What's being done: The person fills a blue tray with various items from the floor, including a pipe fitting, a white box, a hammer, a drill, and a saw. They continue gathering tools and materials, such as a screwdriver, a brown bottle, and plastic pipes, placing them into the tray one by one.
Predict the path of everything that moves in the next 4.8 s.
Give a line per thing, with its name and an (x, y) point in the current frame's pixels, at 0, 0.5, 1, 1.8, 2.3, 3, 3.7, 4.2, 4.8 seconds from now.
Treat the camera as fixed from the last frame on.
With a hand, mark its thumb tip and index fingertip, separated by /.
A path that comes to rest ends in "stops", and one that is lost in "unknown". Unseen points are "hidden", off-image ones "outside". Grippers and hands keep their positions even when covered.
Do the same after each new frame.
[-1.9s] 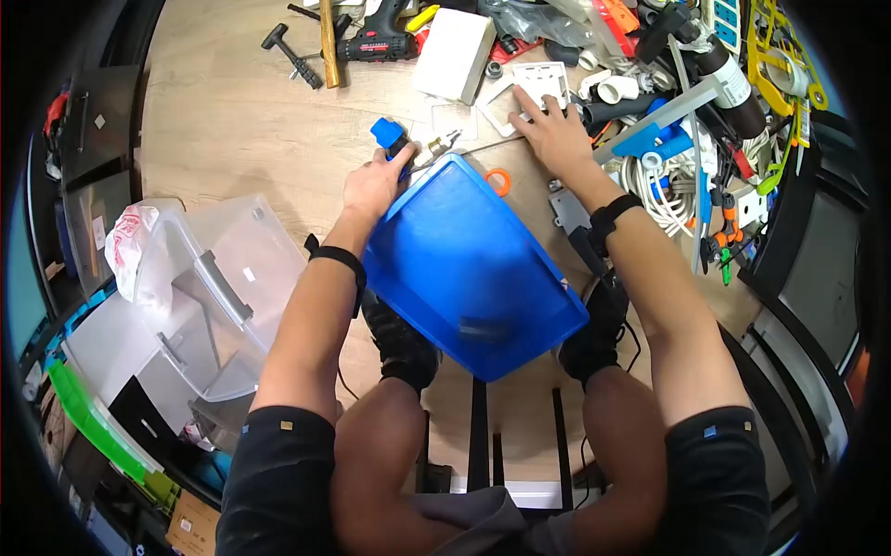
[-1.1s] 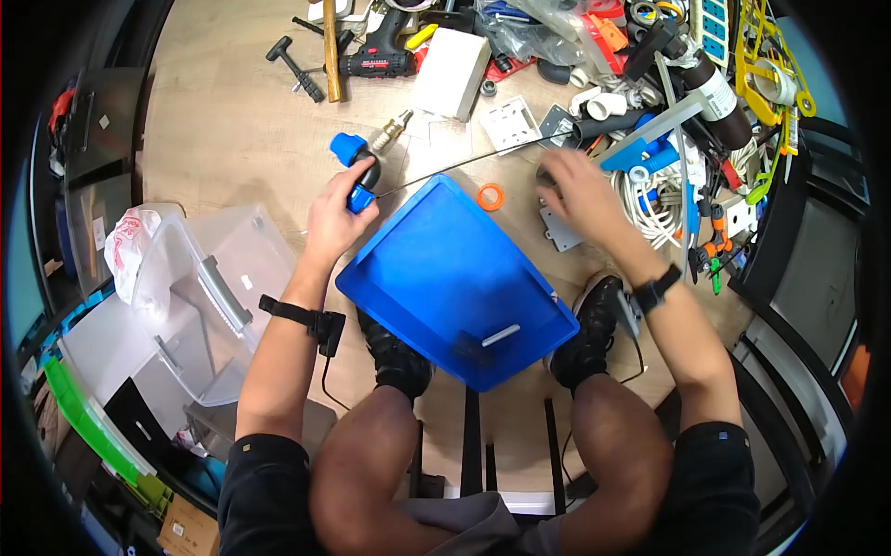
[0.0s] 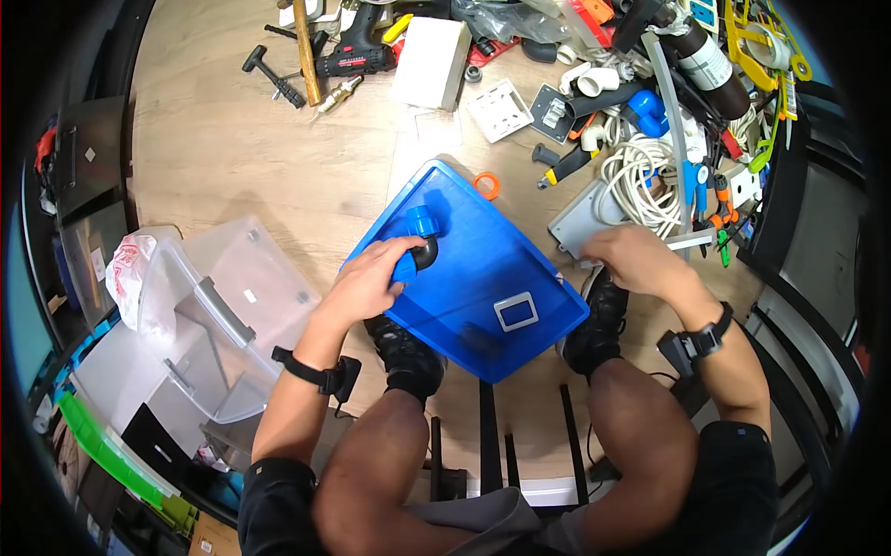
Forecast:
blue plastic tray: (466, 271) (466, 271) (457, 256) stops
blue and black pipe elbow fitting: (420, 245) (432, 225) (419, 207) stops
long thin metal rod: (494, 261) (501, 283) (449, 263) (449, 263) (449, 263) (449, 263) (449, 263) hidden hidden
blue-handled metal squeegee: (668, 245) (650, 255) stops
white cardboard box: (432, 63) (432, 63) (432, 63) (429, 85) (456, 303) (420, 277) stops
small metal valve cartridge: (338, 96) (338, 96) (338, 96) (338, 118) (347, 129) (389, 238) stops
white tape roll: hidden hidden hidden hidden (383, 6) (377, 23) (457, 143) (469, 315) (505, 305)
black clamp: hidden hidden hidden hidden (415, 32) (452, 69) (484, 106) (473, 258) (486, 233)
wooden-handled hammer: (305, 44) (305, 44) (305, 44) (305, 44) (305, 44) (305, 44) (300, 66) (282, 68) (300, 156)
black T-handle tool: (273, 75) (273, 75) (273, 75) (273, 75) (273, 75) (273, 75) (273, 75) (268, 77) (300, 161)
white square faceplate frame: (437, 131) (437, 131) (437, 131) (437, 131) (437, 131) (437, 131) (437, 131) (437, 131) (440, 157)
left hand: (405, 284)/(420, 241) (411, 242)/(425, 206) (370, 199)/(358, 205) (354, 130)/(333, 107) (363, 142)/(355, 114) (326, 130)/(286, 121) (321, 95)/(301, 82) (295, 104)/(286, 115) (319, 224)/(314, 232)
right hand: (609, 267)/(587, 257) (616, 325)/(604, 321) (557, 273)/(556, 264) (431, 78)/(399, 64) (481, 309)/(461, 274) (413, 68)/(379, 32) (474, 160)/(472, 153) (489, 310)/(481, 301) (451, 168)/(445, 128)

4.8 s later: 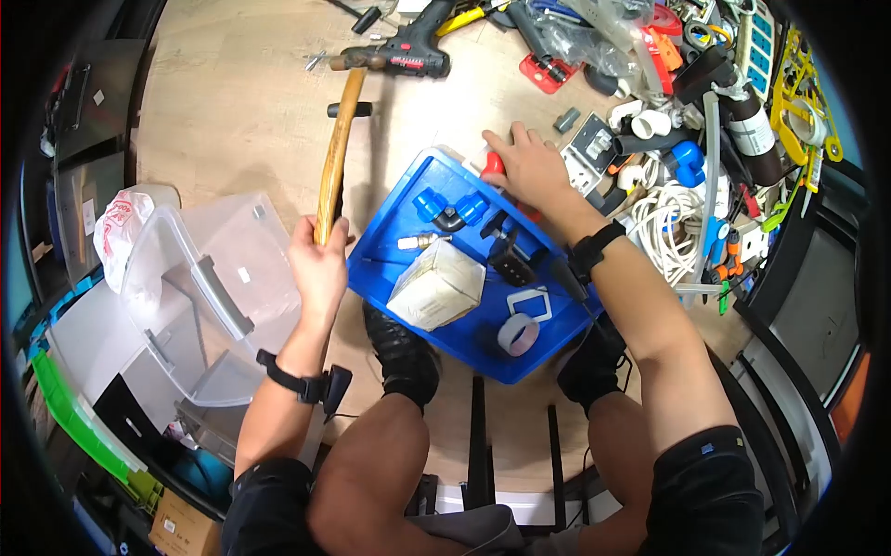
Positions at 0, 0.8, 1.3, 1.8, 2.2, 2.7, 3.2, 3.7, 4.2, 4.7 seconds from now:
wooden-handled hammer: (338, 139) (425, 271) (438, 244) (405, 231) stops
black T-handle tool: (344, 146) (396, 260) stops
white square faceplate frame: (480, 167) (488, 160) (511, 174) (508, 289) (505, 301) (505, 301) (505, 301) (505, 301) (505, 301) hidden
black and red cordless drill: (411, 51) (411, 51) (411, 51) (411, 51) (411, 51) (411, 51) (415, 46) (439, 42) (512, 83) (560, 362)
red roller dolly: (547, 71) (547, 71) (547, 71) (547, 71) (547, 71) (554, 90) (545, 94) (502, 297) (449, 200) (449, 200)
left hand: (343, 217)/(336, 224) (356, 309)/(350, 293) (396, 281)/(379, 267) (370, 168)/(353, 159) (331, 89)/(319, 47) (328, 86)/(330, 75) (362, 112)/(360, 116) (409, 109)/(421, 119) (371, 175)/(385, 187) (393, 432)/(398, 427)
right hand: (489, 180)/(490, 137) (508, 186)/(484, 150) (527, 179)/(518, 159) (508, 273)/(502, 249) (531, 133)/(530, 83) (549, 124)/(548, 105) (527, 111)/(537, 69) (514, 326)/(488, 297) (601, 261)/(579, 238) (640, 308)/(638, 284)

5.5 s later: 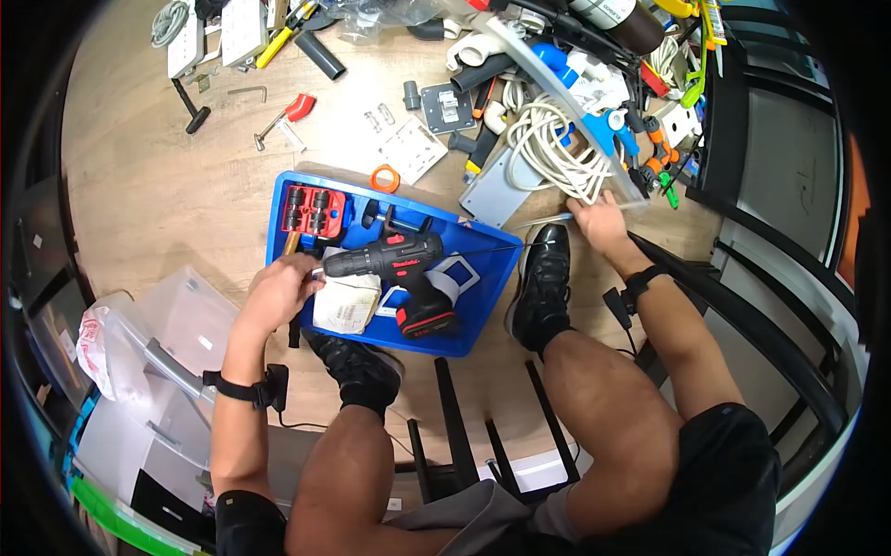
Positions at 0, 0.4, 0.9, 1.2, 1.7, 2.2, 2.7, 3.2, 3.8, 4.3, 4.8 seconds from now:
blue-handled metal squeegee: (585, 214) (598, 235) (403, 237) stops
long translucent squeegee with blue handle: (582, 114) (582, 114) (573, 107) (576, 110) (477, 228) (357, 308) (339, 309) (317, 313) (266, 323) (301, 304) (293, 317)
black and red cordless drill: (401, 264) (389, 264) (380, 264) stops
white electrical socket box: (412, 150) (412, 150) (412, 150) (412, 150) (412, 150) (412, 150) (412, 150) (416, 160) (456, 176) (478, 294) (473, 289)
grey square switch plate: (447, 107) (447, 107) (447, 107) (447, 107) (447, 107) (447, 107) (447, 107) (427, 120) (443, 126) (421, 158) (421, 158)
left hand: (316, 286)/(315, 270) (315, 286)/(309, 249) (332, 246)/(310, 188) (417, 279)/(428, 236) (294, 255)/(271, 203) (319, 297)/(299, 264) (303, 276)/(274, 249) (289, 274)/(249, 250) (229, 295)/(181, 289) (286, 287)/(265, 271) (276, 297)/(259, 287)
right hand: (580, 215)/(572, 202) (609, 251)/(609, 232) (566, 112)/(577, 88) (589, 142)/(596, 112) (494, 248)/(482, 218) (447, 225)/(421, 211) (437, 149)/(438, 102) (430, 151)/(424, 89) (456, 151)/(430, 103) (447, 281)/(432, 269) (337, 303)/(311, 303)

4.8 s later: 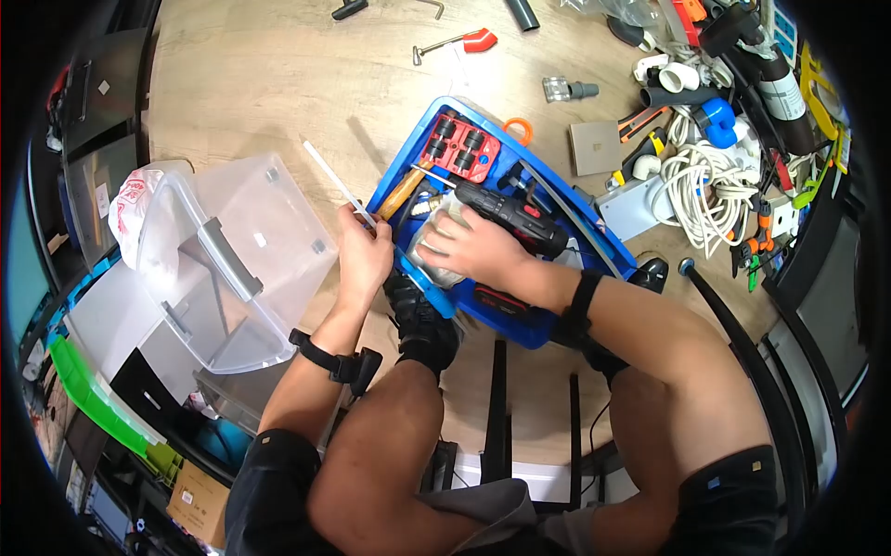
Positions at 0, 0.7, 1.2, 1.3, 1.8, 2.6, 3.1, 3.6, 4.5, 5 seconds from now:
long translucent squeegee with blue handle: (394, 250) (412, 259) (430, 266) stops
grey square switch plate: (596, 147) (596, 147) (596, 147) (596, 148) (600, 181) (584, 271) (584, 271) (584, 271) hidden hidden
orange tape ring: (518, 132) (518, 132) (518, 132) (518, 132) (521, 128) (480, 233) stops
orange and black utility knife: (640, 122) (640, 122) (640, 122) (640, 122) (640, 122) (640, 122) (625, 121) (610, 119) (577, 218) (551, 278)
yellow and black utility knife: (638, 157) (638, 157) (638, 157) (638, 157) (638, 157) (638, 157) (638, 157) (643, 174) (563, 307) (575, 297)
small grey pipe connector: (583, 90) (583, 90) (583, 90) (583, 90) (583, 90) (583, 90) (583, 90) (583, 90) (583, 90) (568, 116)
left hand: (379, 221)/(361, 204) (382, 220)/(373, 221) (424, 191)/(397, 177) (460, 178)/(446, 139) (525, 132)/(519, 107) (599, 194)/(587, 168) (614, 274)/(619, 251) (588, 310)/(610, 297) (520, 315)/(518, 308) (460, 65)/(428, 31)
right hand: (448, 253)/(422, 243) (514, 336)/(509, 314) (606, 195)/(601, 178) (632, 197)/(613, 159) (613, 223)/(614, 179) (626, 169)/(631, 133) (637, 169)/(615, 115) (629, 165)/(610, 152) (572, 303)/(547, 287) (567, 123)/(554, 88)

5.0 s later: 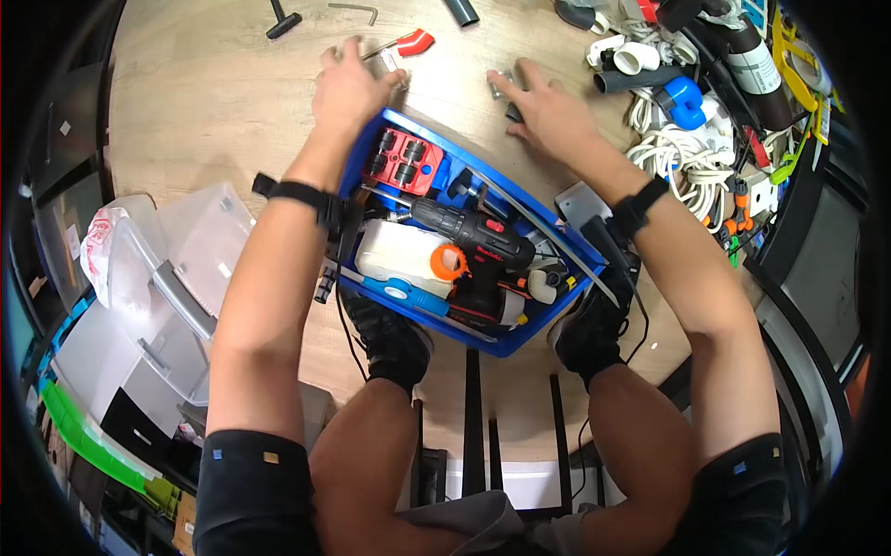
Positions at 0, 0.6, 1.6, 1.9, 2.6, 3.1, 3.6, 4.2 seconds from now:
small grey pipe connector: (515, 113) (443, 176) (437, 179) hidden hidden hidden hidden hidden
clear packet of metal parts: (500, 85) (467, 196) hidden hidden hidden hidden hidden hidden
red pipe elbow: (415, 43) (415, 43) (474, 226) (428, 167) stops
short dark grey pipe: (461, 11) (461, 11) (479, 170) (503, 177) (479, 199) stops
metal socket wrench: (383, 49) (390, 42) (377, 53) (351, 34) (402, 197) (363, 196) stops
black T-handle drill bit: (281, 18) (281, 18) (281, 18) (281, 18) (281, 18) (281, 18) (267, 4) (339, 37)
metal hex key: (356, 8) (356, 8) (356, 8) (356, 8) (356, 8) (356, 8) (356, 8) (365, 70)
left hand: (396, 72)/(361, 40) (395, 74)/(377, 69) (375, 84)/(366, 83) (363, 61)/(354, 71) (366, 212)/(370, 211) (303, 63)/(292, 41) (349, 22)/outside (352, 90)/(345, 86)
right hand: (515, 120)/(498, 84) (460, 194)/(444, 159) (500, 234)/(470, 209) (510, 230)/(488, 204) (474, 124)/(445, 114) (430, 88)/(425, 86) (436, 79)/(424, 61) outside

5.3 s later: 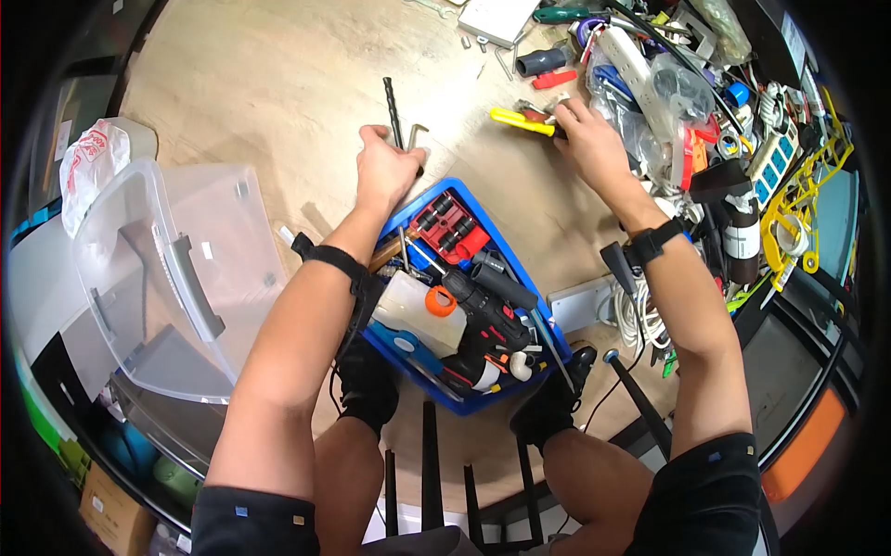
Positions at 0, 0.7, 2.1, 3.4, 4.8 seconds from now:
black T-handle drill bit: (394, 115) (465, 128) (394, 239) hidden hidden
metal hex key: (415, 136) (459, 151) hidden hidden hidden
yellow-handled tool: (525, 122) (498, 390) (473, 368) stops
left hand: (425, 153)/(387, 133) (445, 178)/(426, 177) (387, 248)/(356, 241) (469, 253)/(465, 236) (461, 176)/(438, 130)
right hand: (561, 139)/(556, 112) (541, 384)/(526, 371) (525, 144)/(542, 134) (546, 120)/(561, 94) (457, 120)/(468, 72)

